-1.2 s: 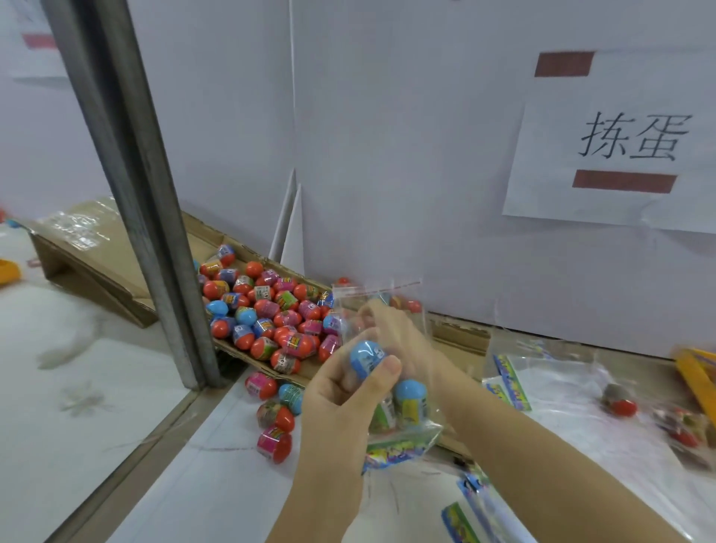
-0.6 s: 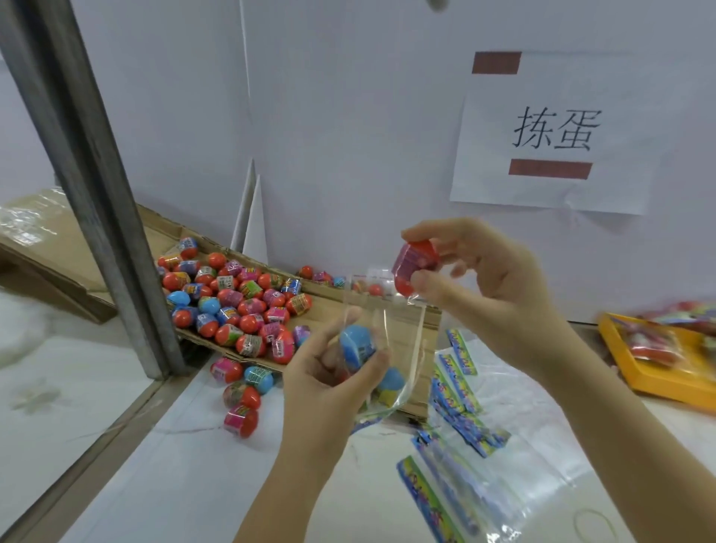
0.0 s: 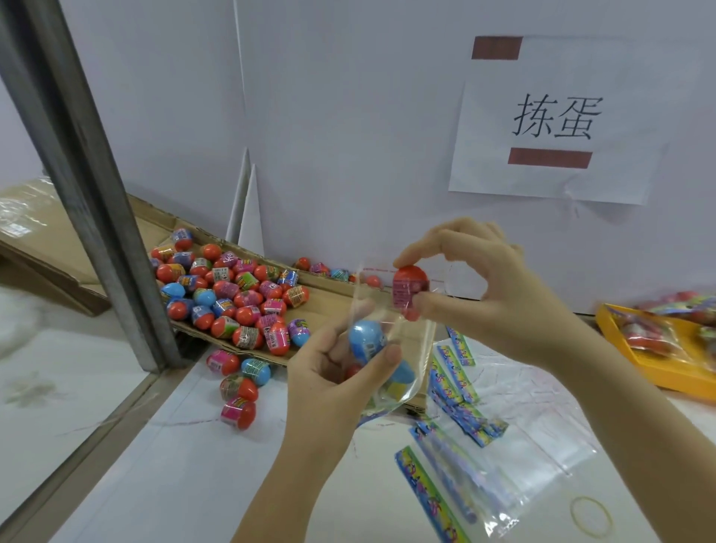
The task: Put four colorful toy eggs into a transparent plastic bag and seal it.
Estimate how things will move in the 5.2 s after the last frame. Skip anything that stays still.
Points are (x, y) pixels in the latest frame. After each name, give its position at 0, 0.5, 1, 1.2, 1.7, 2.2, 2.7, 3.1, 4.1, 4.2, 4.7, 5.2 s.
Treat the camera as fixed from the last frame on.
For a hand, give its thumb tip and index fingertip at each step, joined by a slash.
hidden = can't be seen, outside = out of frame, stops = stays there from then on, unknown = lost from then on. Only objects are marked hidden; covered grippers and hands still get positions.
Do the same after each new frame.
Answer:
clear plastic bag of toy eggs with colorful header: (387, 349) (391, 343) (402, 373) (406, 376) (413, 393) (419, 418) (423, 412) (387, 395) (407, 385) (411, 382) (411, 382) (419, 386)
red toy egg with pink label: (409, 291) (407, 338) (419, 353) (426, 361) (428, 369) (430, 380) (432, 391) (405, 380) (419, 367) (424, 359) (427, 356) (436, 355)
left hand: (402, 357)/(381, 298) (401, 358)/(377, 299) (379, 333)/(395, 322) (382, 337)/(398, 324) (370, 336)/(380, 318) (413, 361)/(403, 319) (417, 362)/(415, 327) (350, 335)/(357, 316) (370, 336)/(369, 313) (376, 333)/(375, 314) (373, 339)/(386, 335) (378, 339)/(388, 318)
right hand: (411, 301)/(391, 272) (402, 289)/(396, 282) (411, 351)/(407, 329) (419, 336)/(415, 335) (422, 328)/(443, 313) (415, 334)/(412, 330) (447, 326)/(440, 339) (536, 315)/(536, 317) (424, 353)/(420, 352) (434, 342)/(431, 344) (448, 342)/(439, 338) (462, 348)/(457, 335)

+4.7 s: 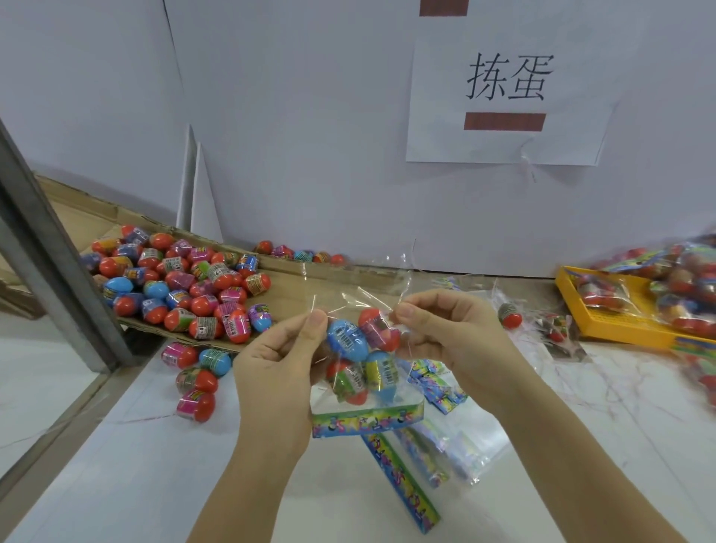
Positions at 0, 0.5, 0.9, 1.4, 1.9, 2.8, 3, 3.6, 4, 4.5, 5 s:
clear plastic bag of toy eggs with colorful header: (364, 358) (371, 361) (381, 373) (386, 377) (387, 371) (384, 370) (389, 378) (406, 388) (403, 383) (394, 350) (393, 324)
red toy egg with pink label: (379, 330) (386, 329) (397, 339) (401, 341) (406, 341) (398, 336) (403, 340) (412, 348) (406, 347) (398, 331) (409, 308)
left hand: (323, 318)/(335, 312) (327, 318)/(335, 295) (337, 331)/(350, 315) (355, 345)/(354, 329) (326, 355)/(326, 365) (341, 329)/(352, 308) (341, 335)/(357, 318) (345, 370)/(356, 383) (376, 371)/(350, 384) (402, 387)/(345, 365) (328, 302)/(345, 339)
right hand: (399, 314)/(392, 311) (412, 319)/(407, 306) (426, 329)/(411, 308) (436, 325)/(423, 318) (438, 331)/(432, 334) (417, 329)/(426, 318) (430, 324)/(428, 323) (434, 327)/(440, 333) (426, 327)/(438, 334) (458, 295)/(439, 249) (417, 340)/(401, 286)

